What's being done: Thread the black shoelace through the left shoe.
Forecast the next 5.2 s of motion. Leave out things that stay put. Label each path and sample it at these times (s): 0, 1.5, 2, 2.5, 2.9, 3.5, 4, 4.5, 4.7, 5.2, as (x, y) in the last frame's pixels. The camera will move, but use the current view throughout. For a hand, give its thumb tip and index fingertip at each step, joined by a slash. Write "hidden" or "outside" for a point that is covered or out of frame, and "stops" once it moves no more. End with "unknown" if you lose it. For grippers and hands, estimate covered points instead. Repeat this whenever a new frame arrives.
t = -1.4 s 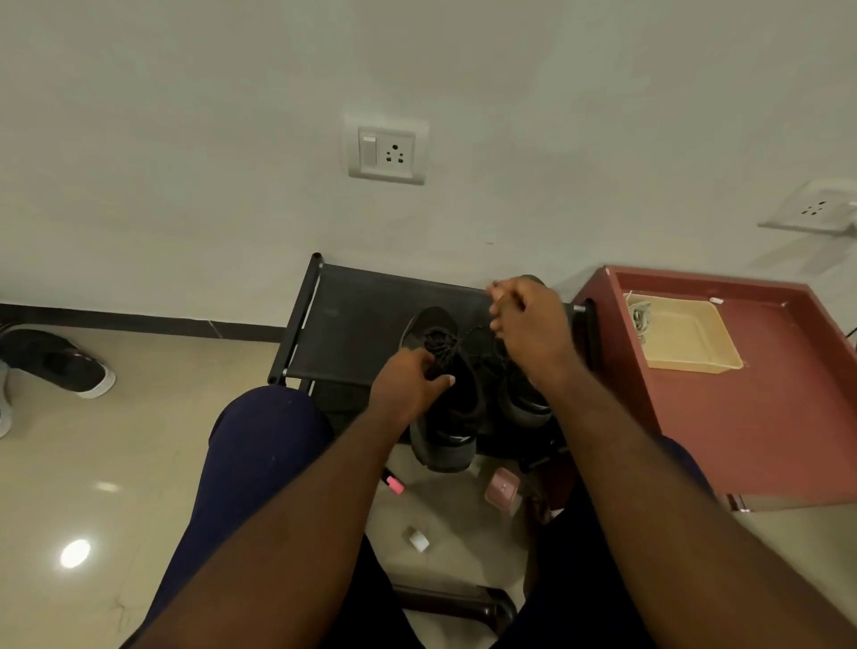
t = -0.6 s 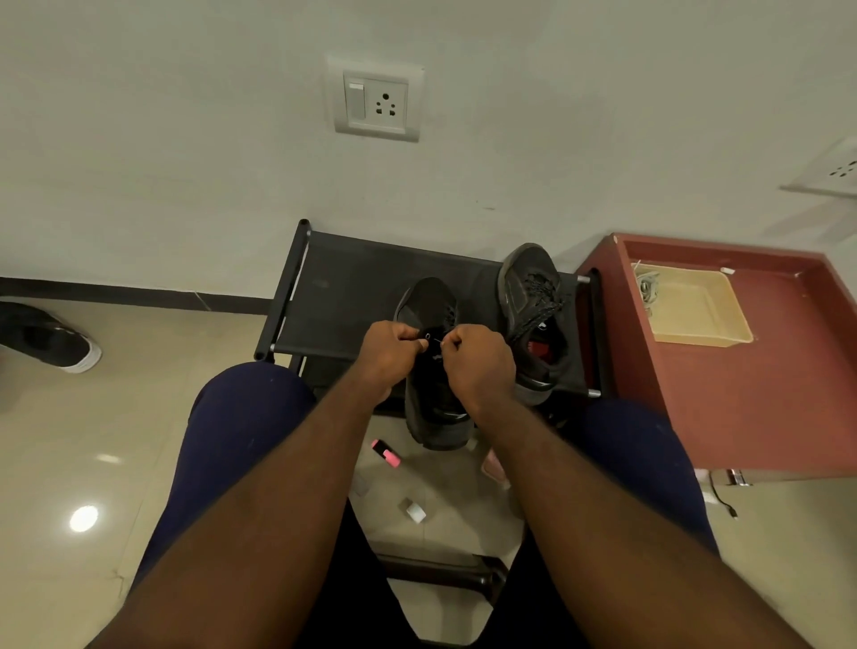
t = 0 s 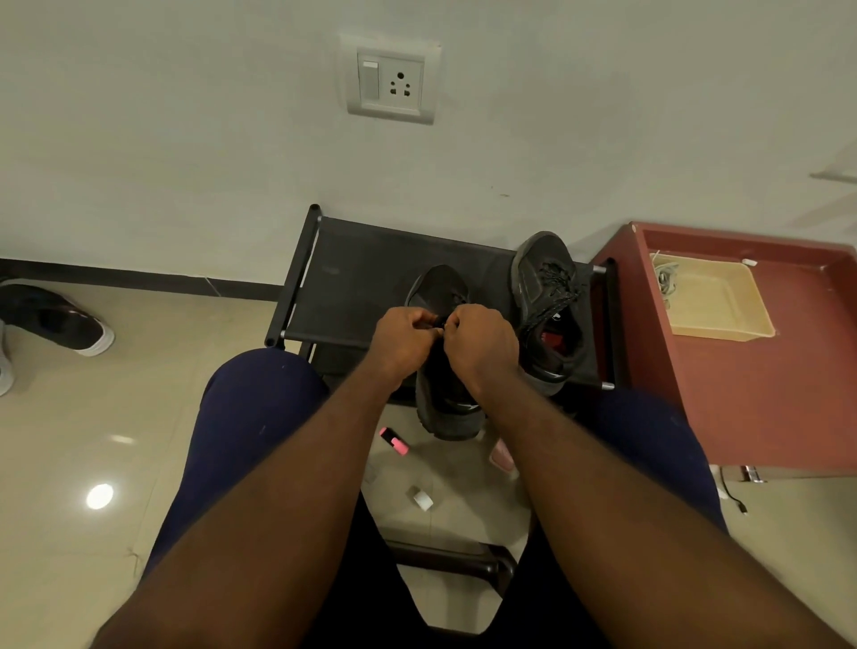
black shoelace: (439, 325) (412, 314) (439, 314) (436, 310) (437, 310) (413, 309) (440, 309) (432, 309) (429, 305) (439, 309)
left hand: (440, 330)/(444, 324) (380, 313)/(392, 307) (438, 318)/(439, 335) (428, 322)/(431, 337) (433, 320)/(432, 336) (383, 300)/(395, 296) (439, 318)/(442, 326) (409, 296)/(424, 297) (413, 293)/(427, 293) (429, 323)/(421, 334)
right hand: (455, 319)/(454, 332) (452, 323)/(441, 307) (456, 324)/(444, 310) stops

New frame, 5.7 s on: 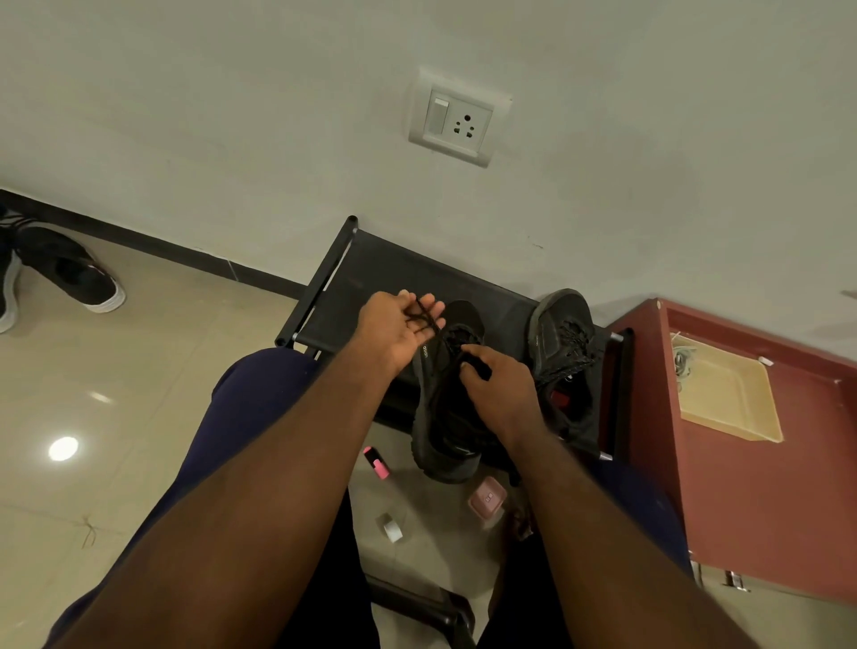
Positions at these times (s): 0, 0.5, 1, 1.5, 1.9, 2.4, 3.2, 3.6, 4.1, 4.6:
black shoelace: (430, 322) (458, 344) (445, 338) (462, 344) (468, 356) (470, 359) (473, 352) stops
left hand: (409, 302)/(419, 297) (448, 359)/(443, 370) (431, 339)/(427, 342) (449, 364)/(450, 351) (450, 361)/(440, 373) (456, 364)/(450, 373) (448, 332)/(430, 354) (472, 356)/(470, 363) (462, 354)/(455, 360) (458, 349)/(454, 353)
right hand: (466, 361)/(466, 341) (467, 365)/(462, 346) (466, 364)/(463, 346) (480, 378)/(478, 351) (489, 372)/(480, 373) (488, 382)/(479, 382) (491, 364)/(497, 393) (483, 362)/(482, 375) (487, 363)/(491, 376) (478, 368)/(476, 379)

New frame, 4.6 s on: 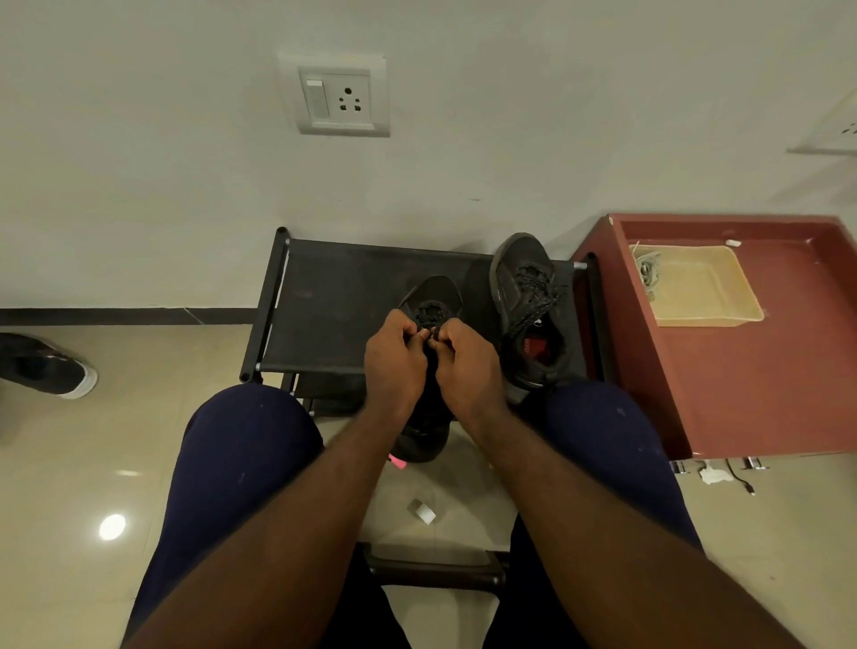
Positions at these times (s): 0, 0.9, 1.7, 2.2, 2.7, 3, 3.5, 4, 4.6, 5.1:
black left sneaker: (428, 372) (433, 368) (433, 368) (433, 368) (433, 368) (433, 368) (428, 322) (445, 336) (428, 369) (428, 369)
black shoelace: (431, 324) (425, 287) (460, 212) (447, 226) (467, 228) (463, 185) outside (516, 70) (491, 186) (457, 182)
left hand: (416, 329)/(414, 335) (409, 205)/(421, 211) (437, 31)/(465, 71) (478, 23)/(496, 41) (508, 24)/(516, 33) outside outside outside outside outside
right hand: (442, 342)/(442, 354) (467, 254)/(456, 264) (525, 28)/(474, 33) (479, 72)/(436, 116) (505, 81)/(458, 105) (500, 59)/(503, 29) outside outside (526, 51)/(497, 68) (510, 25)/(470, 46)

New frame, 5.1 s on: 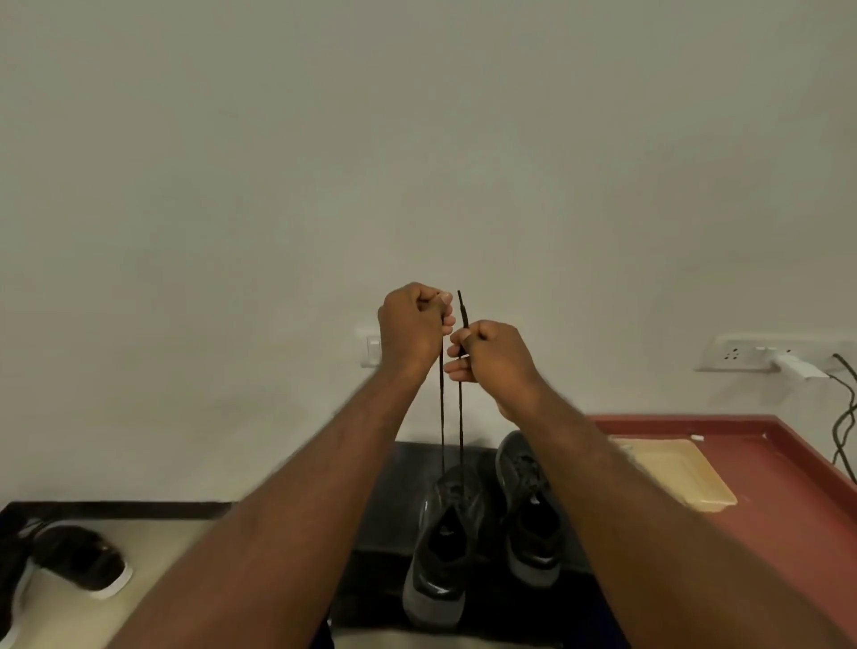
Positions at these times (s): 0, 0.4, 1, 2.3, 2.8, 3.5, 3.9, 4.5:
black shoelace: (451, 400) (461, 439) (453, 492) (446, 496) (444, 489) (439, 494) (447, 488) (443, 485)
left hand: (438, 294)/(445, 301) (422, 357)/(417, 347) (448, 497)/(451, 510) (440, 504)/(448, 497) (448, 497)/(451, 476) (364, 475)/(372, 471) (414, 479)/(409, 451) (438, 475)/(437, 470)
right hand: (471, 335)/(455, 342) (488, 387)/(479, 390) (455, 502)/(463, 523) (448, 495)/(449, 500) (447, 494)/(449, 505) (483, 516)/(485, 523) (479, 483)/(466, 472) (449, 484)/(439, 482)

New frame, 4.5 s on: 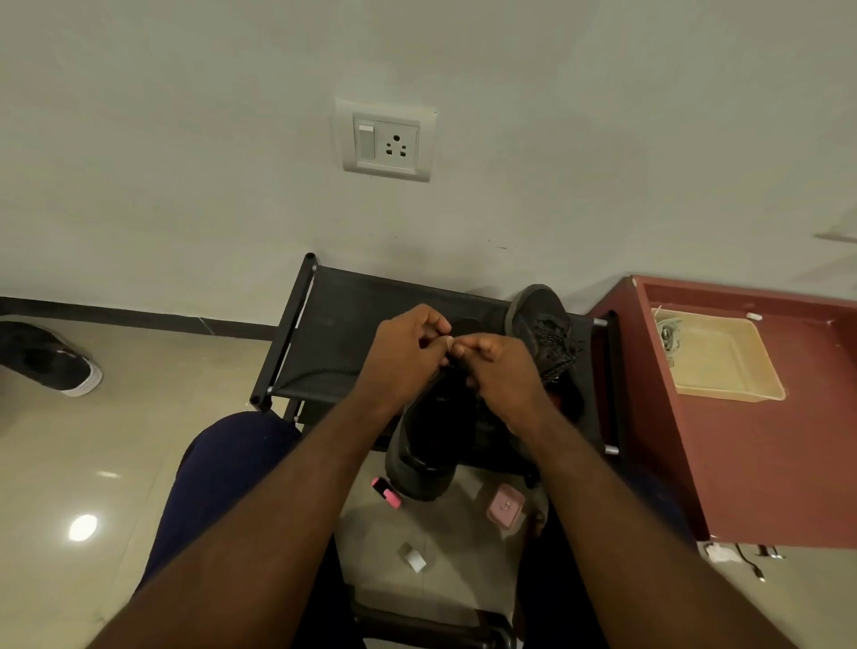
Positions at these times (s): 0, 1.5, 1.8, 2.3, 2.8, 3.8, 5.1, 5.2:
black left sneaker: (437, 412) (437, 412) (437, 412) (437, 412) (437, 412) (437, 412) (448, 394) (447, 394)
black shoelace: (451, 351) (458, 340) (462, 339) (466, 348) (458, 359) (448, 360) (457, 372) (455, 370)
black right sneaker: (545, 355) (545, 355) (545, 355) (545, 355) (545, 355) (545, 355) (544, 366) (539, 377)
left hand: (446, 338)/(446, 333) (443, 335)/(450, 333) (454, 349)/(465, 344) (462, 352)/(467, 362) (452, 355)/(459, 347) (405, 342)/(402, 359) (440, 482)/(430, 466) (437, 482)/(429, 467)
right hand: (459, 350)/(446, 345) (463, 346)/(457, 341) (467, 344)/(462, 339) (469, 342)/(466, 336) (461, 367)/(457, 376) (488, 375)/(484, 385) (542, 443)/(548, 429) (539, 455)/(547, 447)

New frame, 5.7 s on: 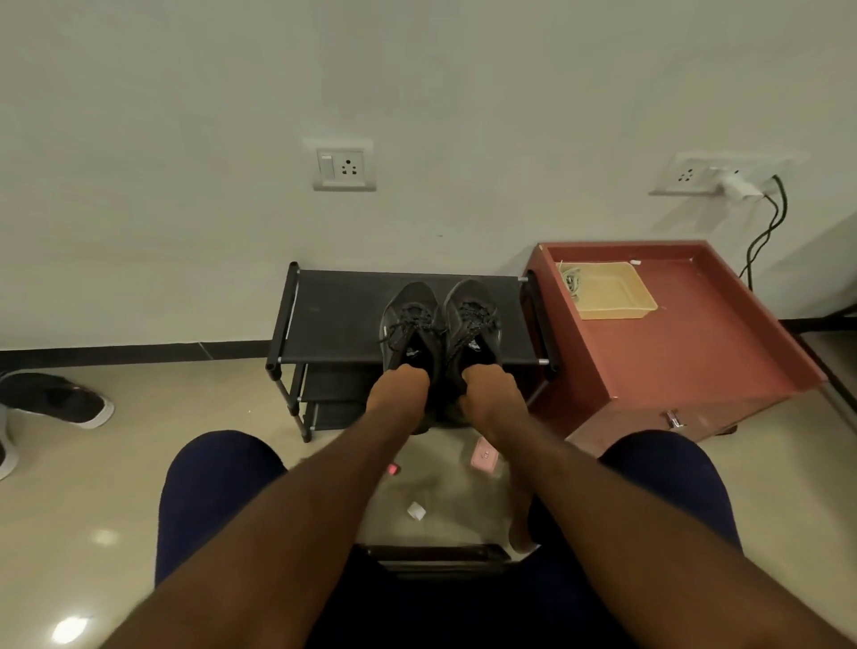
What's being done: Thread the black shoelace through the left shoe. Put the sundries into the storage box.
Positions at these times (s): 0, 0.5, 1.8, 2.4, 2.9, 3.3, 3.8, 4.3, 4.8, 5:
black left sneaker: (411, 348) (410, 422) (408, 402) (415, 405) (415, 405) (415, 405) (415, 405) (415, 405) (415, 405) hidden
black shoelace: (411, 324) (414, 396) hidden hidden hidden hidden hidden hidden hidden hidden
black right sneaker: (471, 345) (480, 428) (449, 389) (449, 394) (449, 394) (449, 394) (449, 394) (449, 394) hidden hidden
small white charger cube: (416, 510) (416, 510) (416, 510) (416, 510) (416, 510) (416, 510) (411, 502) (419, 424) (530, 321) (603, 286)
small clear plastic case: hidden hidden hidden hidden (364, 492) (364, 492) (368, 489) (396, 435) (510, 328) (576, 295)
left hand: (415, 403)/(413, 392) (427, 475)/(422, 455) (415, 394)/(412, 392) (393, 432)/(385, 402) (375, 493)/(360, 486) (381, 493)/(370, 481) (379, 488)/(370, 486) (410, 442)/(391, 429) (530, 332)/(514, 326) (591, 305)/(584, 284)
right hand: (468, 398)/(472, 399) (478, 473)/(480, 465) (451, 392)/(448, 386) (444, 422)/(443, 399) (417, 497)/(417, 476) (409, 522)/(404, 517) (407, 517)/(408, 509) (412, 432)/(419, 413) (525, 329)/(528, 305) (606, 289)/(602, 270)

